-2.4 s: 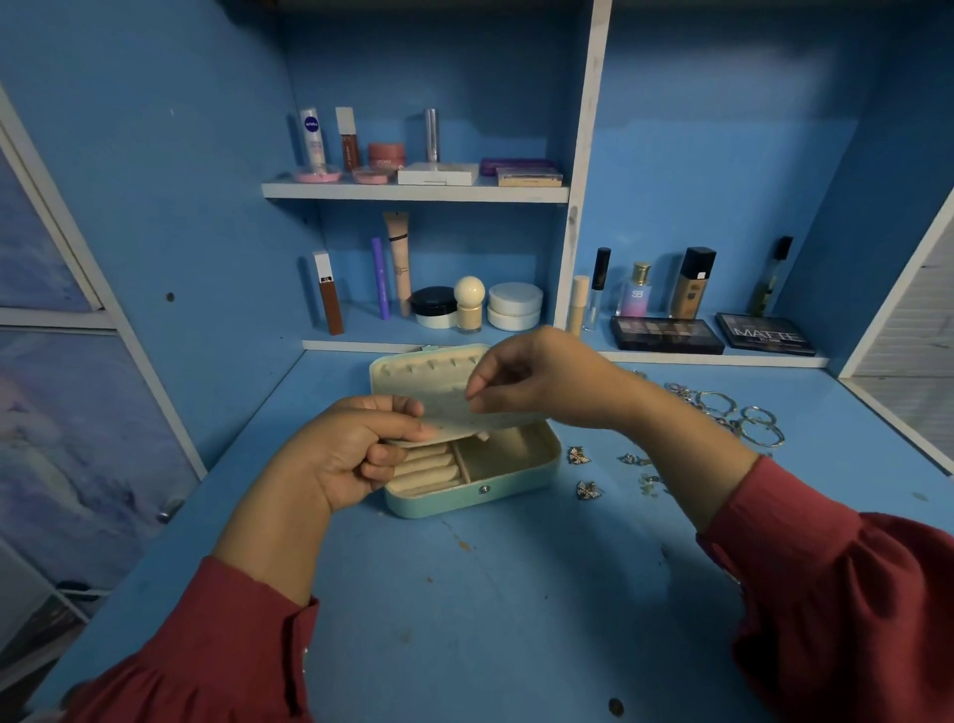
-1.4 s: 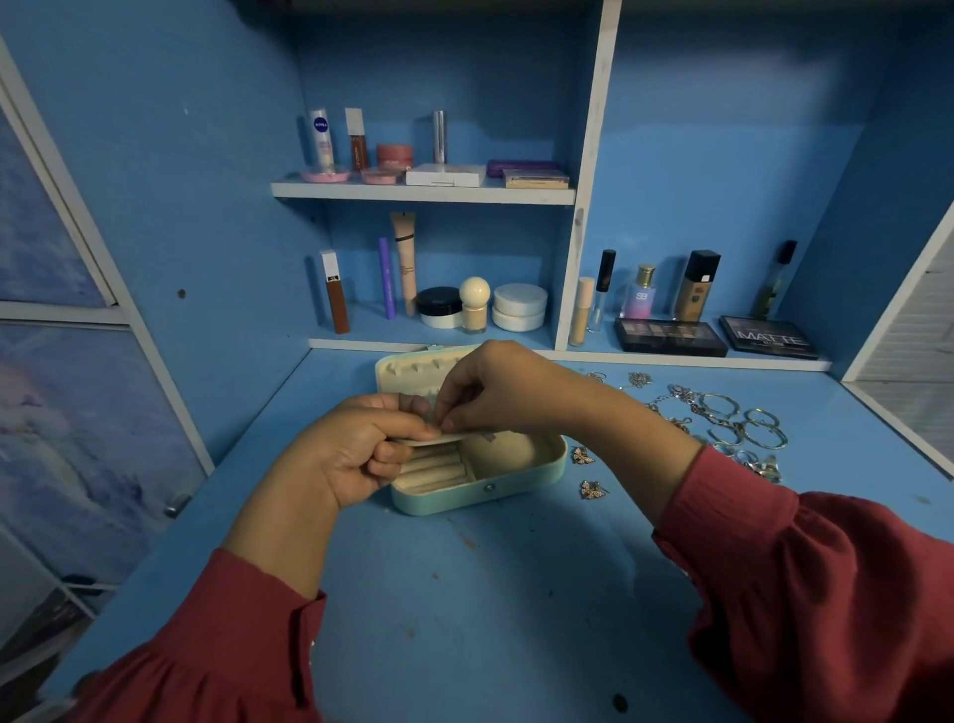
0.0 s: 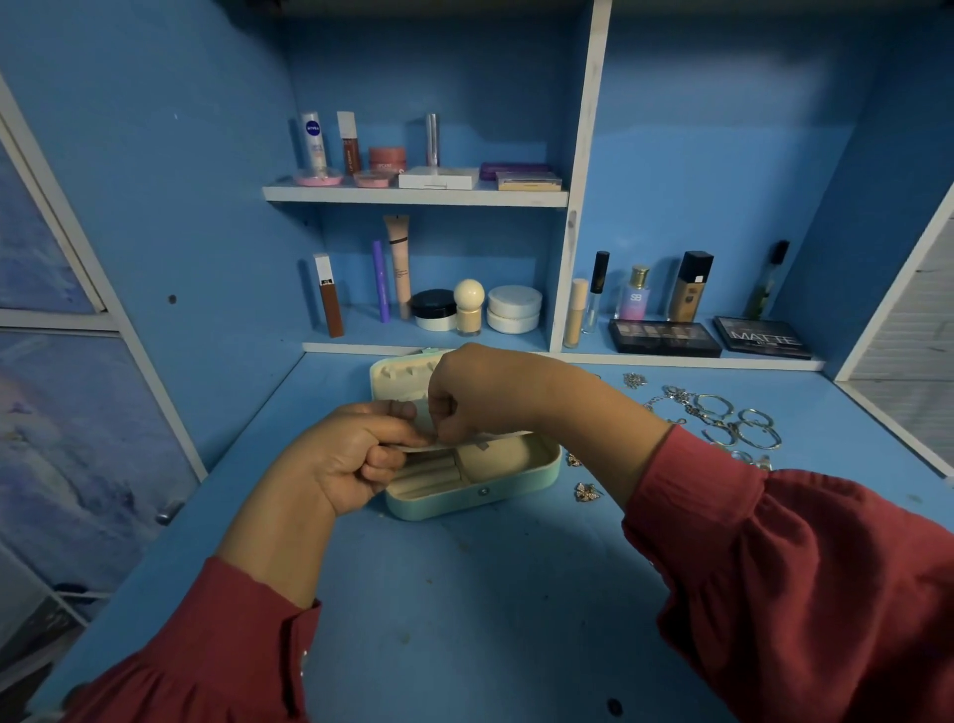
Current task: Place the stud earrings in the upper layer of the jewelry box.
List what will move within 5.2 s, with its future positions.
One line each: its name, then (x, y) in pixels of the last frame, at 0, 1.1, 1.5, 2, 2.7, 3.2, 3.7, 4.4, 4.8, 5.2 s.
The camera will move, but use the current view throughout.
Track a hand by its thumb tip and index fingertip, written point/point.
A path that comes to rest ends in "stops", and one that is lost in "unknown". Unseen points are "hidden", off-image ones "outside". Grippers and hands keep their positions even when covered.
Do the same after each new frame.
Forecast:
cream perforated earring panel of the jewelry box: (459, 438) (475, 433) (477, 427) (474, 431) (446, 438) (463, 380) (451, 355) stops
left hand: (423, 443)/(411, 413) (420, 445)/(407, 411) (426, 442)/(406, 410) (426, 442)/(407, 409) (423, 443)/(408, 410) (395, 345)/(415, 365) (392, 358)/(401, 367) (391, 377)/(400, 381) stops
right hand: (442, 429)/(451, 432) (436, 425)/(442, 428) (443, 421)/(425, 426) (438, 417)/(422, 427) (438, 412)/(436, 423) (607, 388)/(607, 389) (646, 439)/(645, 437) (648, 463)/(632, 451) (661, 424)/(645, 422) (651, 420)/(644, 426)

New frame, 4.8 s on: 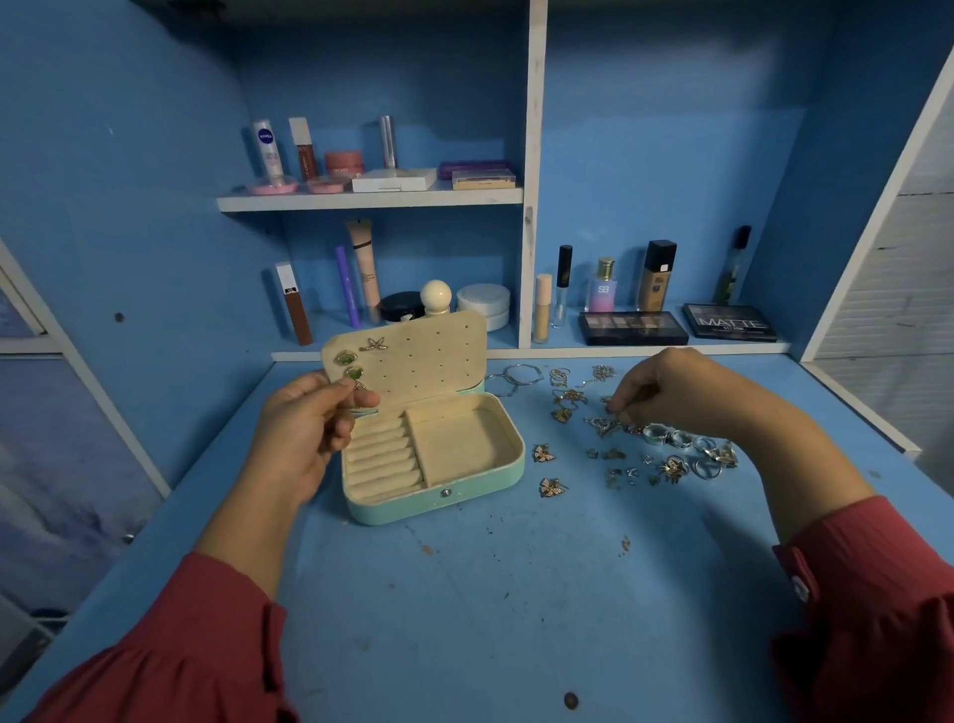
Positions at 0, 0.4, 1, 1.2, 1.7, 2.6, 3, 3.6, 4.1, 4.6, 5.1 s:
cream perforated earring panel of the jewelry box: (408, 359) (407, 357) (406, 355) (406, 354) (394, 342) (393, 342) (393, 351) (391, 352) (391, 351) (392, 353) (404, 381)
silver open-petal flower stud earring: hidden (609, 402) (566, 386) (488, 378) (376, 361) (381, 353) (379, 360) (377, 363) (378, 363) (377, 364) (379, 387)
left hand: (353, 384)/(359, 387) (352, 383)/(358, 386) (344, 374)/(352, 374) (344, 373)/(347, 364) (343, 373)/(349, 367) (346, 377)/(353, 371) (347, 364)/(355, 360) (343, 363)/(359, 361) (348, 367)/(360, 365) (349, 379)/(360, 368) (350, 362)/(358, 371)
right hand: (625, 415)/(608, 414) (615, 411)/(608, 417) (576, 384)/(565, 382) (498, 379)/(488, 377) (394, 358)/(410, 334) (390, 349)/(429, 296) (390, 355)/(415, 315) (388, 348)/(406, 316) (394, 356)/(411, 317) (393, 363)/(417, 319) (458, 355)/(418, 365)

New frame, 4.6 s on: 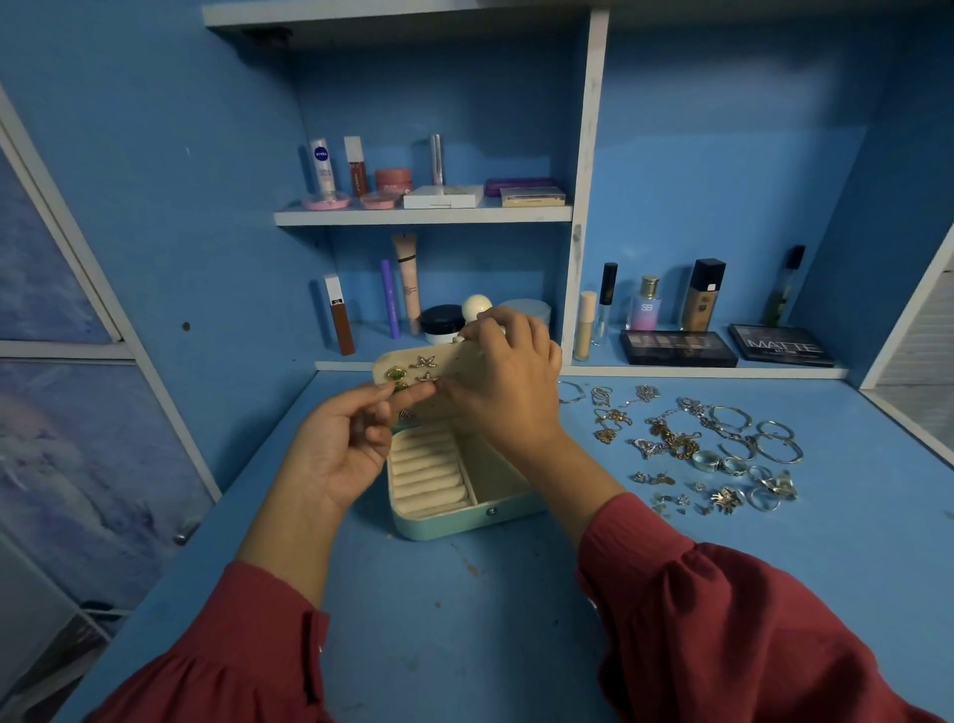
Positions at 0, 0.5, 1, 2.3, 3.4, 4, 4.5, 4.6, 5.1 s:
cream perforated earring panel of the jewelry box: (440, 368) (453, 397) (473, 424) stops
silver open-petal flower stud earring: (425, 379) (427, 402) hidden hidden hidden hidden hidden hidden hidden
left hand: (399, 393)/(408, 382) (402, 377)/(406, 385) (420, 437)/(413, 420) (412, 445)/(414, 422) (415, 444)/(417, 423) (414, 447)/(416, 422) (413, 444)/(415, 422) (414, 444)/(416, 422) (434, 445)/(423, 421)
right hand: (440, 378)/(464, 335) (510, 373)/(467, 381) (605, 440)/(598, 438) (680, 501)/(678, 494) (669, 504)/(667, 491) (650, 499)/(648, 488) (649, 496)/(650, 488) (649, 505)/(646, 496) (639, 497)/(639, 494)

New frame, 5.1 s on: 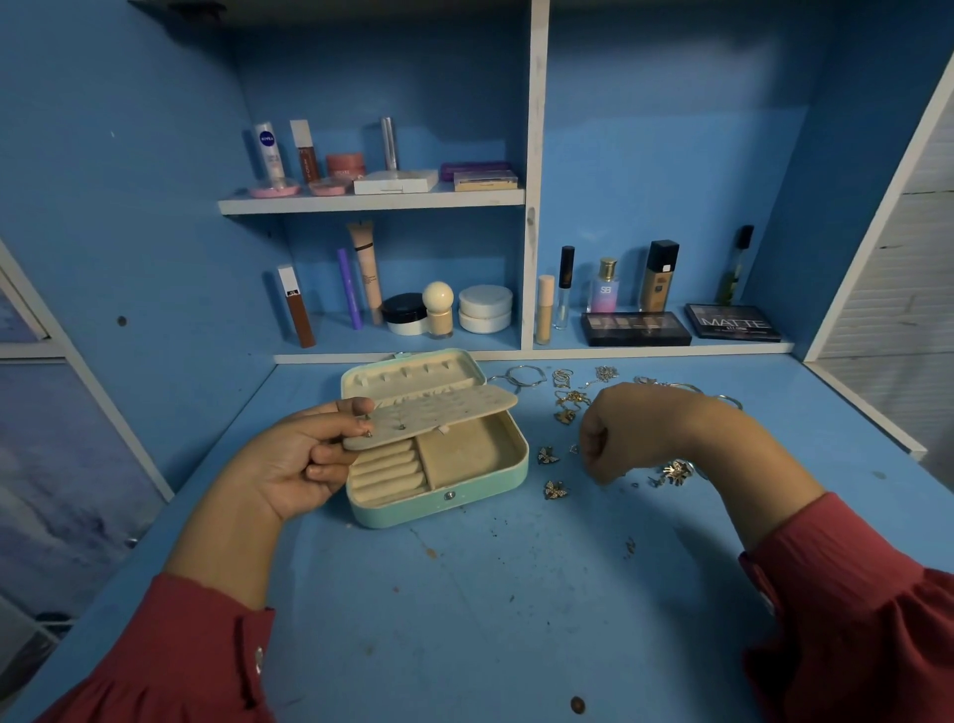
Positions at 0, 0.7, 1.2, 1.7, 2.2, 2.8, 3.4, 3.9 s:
cream perforated earring panel of the jewelry box: (431, 414) (432, 415) (431, 415) (431, 415) (430, 414) (408, 421) stops
right hand: (594, 474)/(594, 470) (580, 452)/(578, 450) (605, 449)/(599, 447) (599, 442)/(596, 439) (533, 366)/(538, 376) (407, 403)/(402, 407) (400, 405)/(396, 407) (400, 397)/(397, 399)

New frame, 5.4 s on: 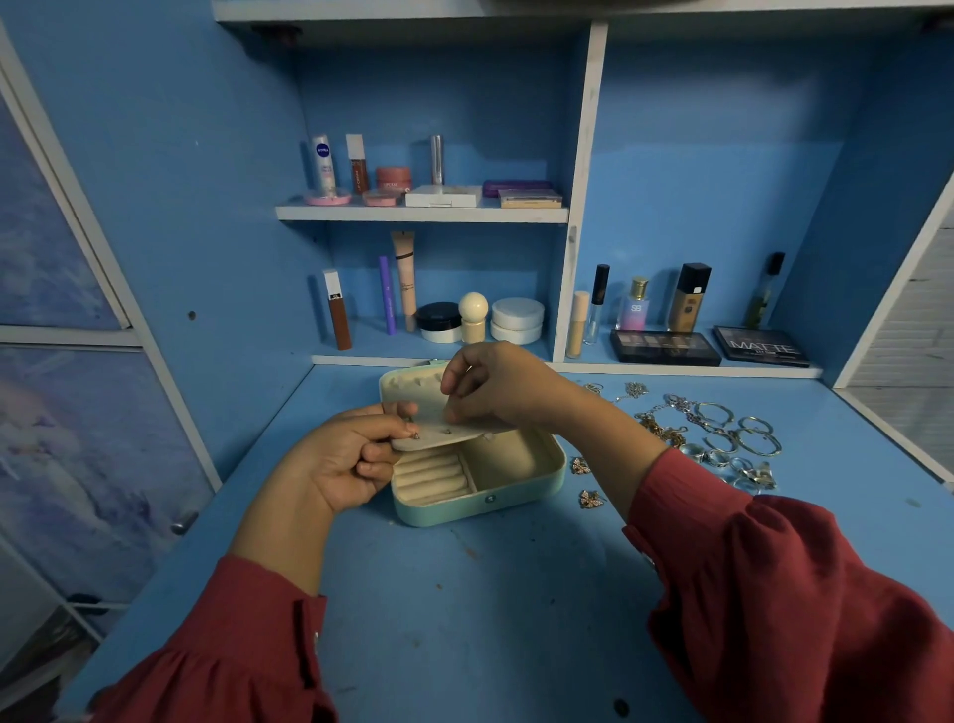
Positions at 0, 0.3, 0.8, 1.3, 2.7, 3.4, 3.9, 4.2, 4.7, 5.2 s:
cream perforated earring panel of the jewelry box: (455, 428) (455, 428) (469, 429) (470, 428) (469, 426) (458, 383) (453, 368) stops
silver open-petal flower stud earring: hidden hidden hidden hidden hidden (430, 384) (425, 364) stops
left hand: (412, 435)/(415, 413) (413, 435)/(416, 413) (413, 437)/(417, 414) (415, 435)/(416, 413) (412, 431)/(411, 410) (368, 349)/(405, 381) (379, 366)/(404, 373) stops
right hand: (447, 416)/(445, 394) (447, 413)/(443, 392) (445, 422)/(433, 409) (444, 410)/(445, 413) (449, 406)/(460, 415) (602, 422)/(607, 429) (616, 449)/(623, 451) (629, 470)/(621, 462) (628, 450)/(617, 452) (630, 468)/(622, 459)

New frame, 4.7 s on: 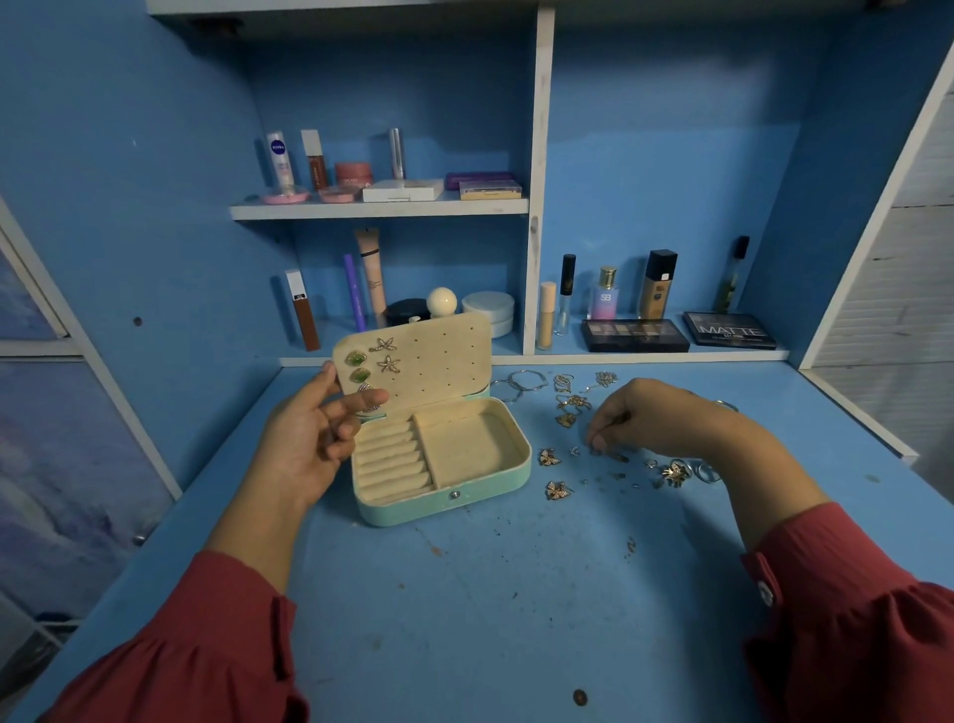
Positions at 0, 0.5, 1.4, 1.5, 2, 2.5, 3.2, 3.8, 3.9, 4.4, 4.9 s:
cream perforated earring panel of the jewelry box: (416, 364) (415, 364) (415, 362) (415, 361) (408, 349) (408, 349) (406, 351) (410, 355) (410, 357) (426, 385) (438, 413)
silver open-petal flower stud earring: (389, 364) (389, 364) (389, 364) (389, 364) (389, 364) (389, 364) (389, 364) (390, 364) (391, 365) (401, 388) hidden
small gold stud earring: (599, 452) (599, 456) (476, 421) (468, 418) (395, 388) (395, 382) (395, 381) (401, 384) (401, 384) hidden hidden
left hand: (339, 366)/(365, 371) (340, 366)/(365, 372) (355, 382)/(365, 382) (357, 384)/(363, 383) (348, 377)/(355, 374) (349, 377)/(355, 372) (351, 378)/(367, 378) (352, 379)/(378, 375) (348, 382)/(374, 371) (355, 386)/(385, 379) (375, 429)/(372, 400)
right hand: (595, 439)/(584, 442) (597, 457)/(589, 448) (485, 430)/(479, 412) (474, 430)/(470, 412) (394, 386)/(402, 376) (399, 380)/(421, 358) (400, 365)/(459, 314) (399, 373)/(465, 308) (401, 376)/(466, 310) (493, 406)/(472, 359) (572, 438)/(561, 432)

